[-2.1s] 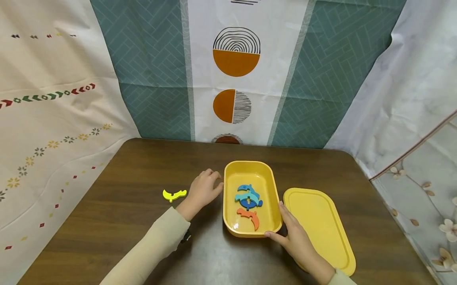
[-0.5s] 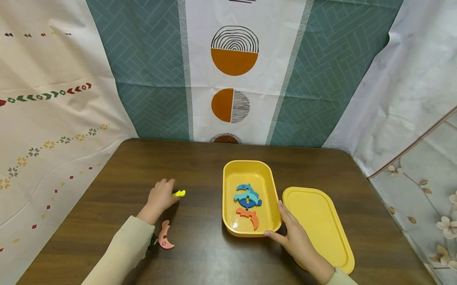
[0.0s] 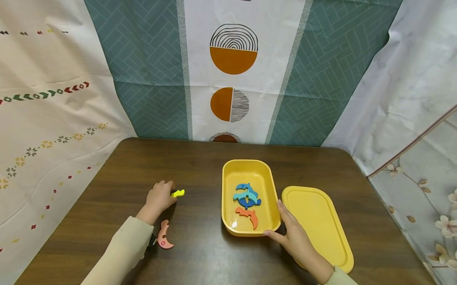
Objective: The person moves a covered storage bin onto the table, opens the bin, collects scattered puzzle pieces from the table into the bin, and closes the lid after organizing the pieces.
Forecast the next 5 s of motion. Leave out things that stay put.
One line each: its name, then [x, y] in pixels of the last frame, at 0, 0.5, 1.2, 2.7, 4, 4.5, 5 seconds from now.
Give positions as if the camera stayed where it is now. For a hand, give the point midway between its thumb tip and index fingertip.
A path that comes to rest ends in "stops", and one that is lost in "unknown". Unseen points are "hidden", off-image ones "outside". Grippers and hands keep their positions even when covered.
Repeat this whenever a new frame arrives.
yellow dolphin puzzle piece: [176, 194] [177, 194] [181, 196] [199, 198] [229, 197] [244, 198] [248, 207]
left hand: [173, 195] [173, 196] [177, 200] [196, 201] [227, 199] [241, 200] [246, 210]

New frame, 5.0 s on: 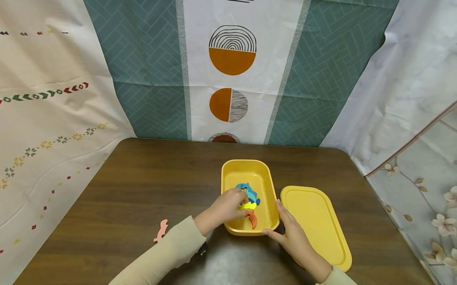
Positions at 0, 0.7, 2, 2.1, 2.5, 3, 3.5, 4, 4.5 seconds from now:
yellow dolphin puzzle piece: [247, 206] [248, 213] [238, 224] stops
pink dolphin puzzle piece: [161, 232] [161, 232] [161, 232] [161, 232] [161, 232] [161, 232] [161, 232] [144, 231] [147, 236]
left hand: [245, 210] [243, 216] [240, 205] [235, 203] [217, 205] [187, 206] [166, 217] [165, 232] [166, 239]

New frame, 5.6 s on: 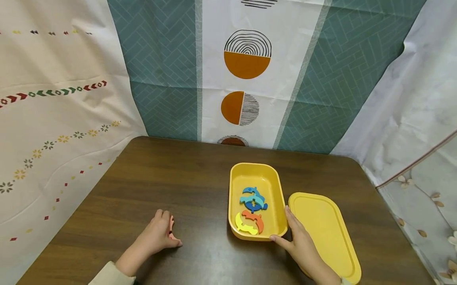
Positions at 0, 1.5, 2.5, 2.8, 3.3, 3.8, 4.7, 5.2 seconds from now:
pink dolphin puzzle piece: [171, 229] [184, 222] [198, 214] [205, 212] [219, 201] [233, 199] [248, 208] [250, 215]
left hand: [173, 237] [185, 223] [200, 213] [208, 211] [224, 201] [239, 199] [254, 209] [252, 220]

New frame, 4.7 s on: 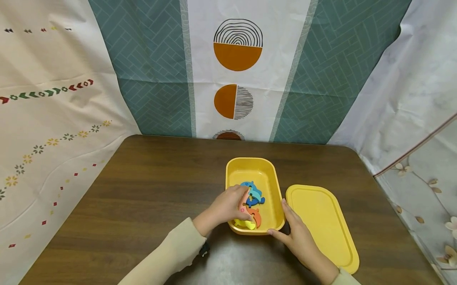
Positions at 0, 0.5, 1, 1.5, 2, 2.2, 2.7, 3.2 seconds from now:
left hand: [250, 205] [248, 216] [247, 218] [251, 210] [251, 206] [250, 204] [249, 198] [257, 198]

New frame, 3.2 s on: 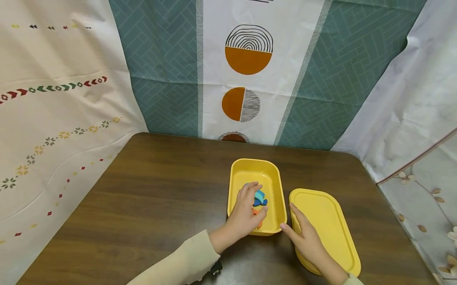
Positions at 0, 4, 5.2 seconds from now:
left hand: [263, 198] [297, 231] [300, 230]
right hand: [285, 213] [345, 227] [348, 229]

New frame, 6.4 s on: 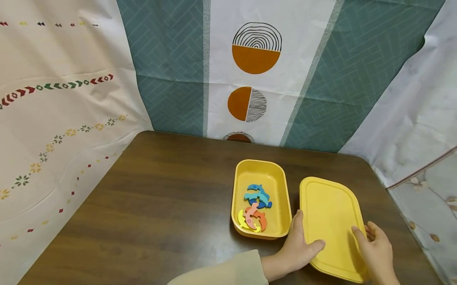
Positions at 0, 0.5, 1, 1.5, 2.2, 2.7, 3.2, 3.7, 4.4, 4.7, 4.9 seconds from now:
yellow plastic bin lid: [333, 228] [327, 221] [314, 211] [299, 205] [282, 200] [271, 199] [265, 196] stops
left hand: [312, 223] [303, 215] [288, 204] [272, 200] [257, 194] [250, 195] [245, 195] [240, 196] [242, 202] [243, 209] [243, 211]
right hand: [363, 223] [357, 217] [342, 209] [325, 203] [309, 198] [297, 196] [288, 196] [288, 196] [283, 203] [280, 210] [280, 213]

